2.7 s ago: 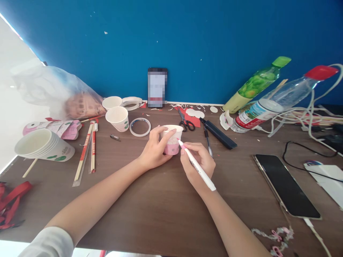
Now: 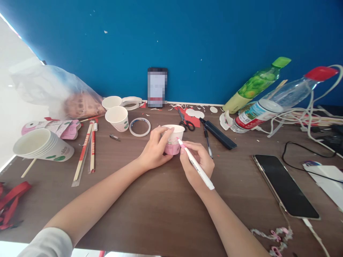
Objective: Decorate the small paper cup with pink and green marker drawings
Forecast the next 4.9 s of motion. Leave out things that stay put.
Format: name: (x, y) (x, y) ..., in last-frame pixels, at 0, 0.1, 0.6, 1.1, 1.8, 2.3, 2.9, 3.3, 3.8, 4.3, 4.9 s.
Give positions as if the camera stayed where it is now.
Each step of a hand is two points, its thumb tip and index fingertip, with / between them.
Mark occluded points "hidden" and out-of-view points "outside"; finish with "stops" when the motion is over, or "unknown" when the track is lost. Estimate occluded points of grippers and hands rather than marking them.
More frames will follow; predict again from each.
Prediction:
right hand: (182, 149)/(181, 145) (182, 149)/(181, 145) (185, 149)/(184, 145) (183, 148)/(183, 145) (184, 147)/(184, 141) (186, 146)/(187, 141) (185, 148)/(185, 145) (182, 151)/(181, 146) (182, 149)/(181, 144) (183, 148)/(183, 143) (186, 145)/(188, 142)

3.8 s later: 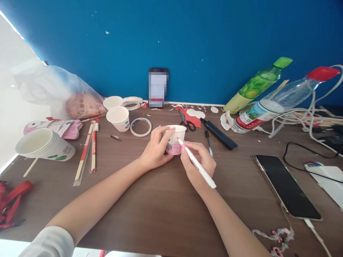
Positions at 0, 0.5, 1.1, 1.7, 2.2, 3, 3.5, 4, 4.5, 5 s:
white marker with pink tip: (197, 163) (198, 162) (203, 162) (201, 160) (210, 161) (203, 165) (202, 163) (205, 163) (203, 163) (204, 161)
right hand: (183, 149)/(182, 144) (184, 148)/(184, 143) (187, 145)/(189, 143) (187, 145)/(189, 141) (195, 142)/(195, 141) (183, 149)/(184, 147) (184, 147)/(185, 144) (188, 145)/(189, 144) (186, 145)/(187, 143) (188, 143)/(190, 140)

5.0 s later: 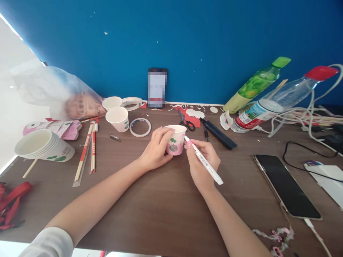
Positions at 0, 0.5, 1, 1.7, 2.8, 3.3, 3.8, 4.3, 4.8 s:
white marker with pink tip: (204, 161) (202, 165) (198, 164) (200, 162) (200, 160) (203, 164) (200, 164) (197, 164) (196, 162)
right hand: (187, 143)/(189, 140) (183, 149)/(185, 147) (181, 149)/(181, 146) (184, 147)/(184, 143) (184, 145)/(186, 141) (186, 147)/(188, 143) (184, 149)/(184, 144) (181, 150)/(180, 146) (181, 149)/(180, 144)

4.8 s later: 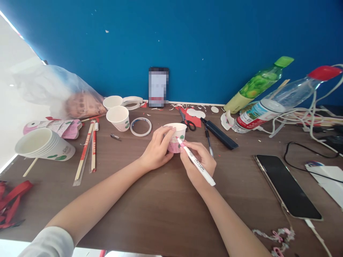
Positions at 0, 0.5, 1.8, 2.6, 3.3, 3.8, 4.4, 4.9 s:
right hand: (182, 148)/(180, 144) (183, 148)/(183, 142) (187, 145)/(188, 140) (184, 148)/(184, 146) (182, 149)/(181, 145) (184, 147)/(184, 142) (186, 146)/(186, 143) (182, 151)/(181, 146)

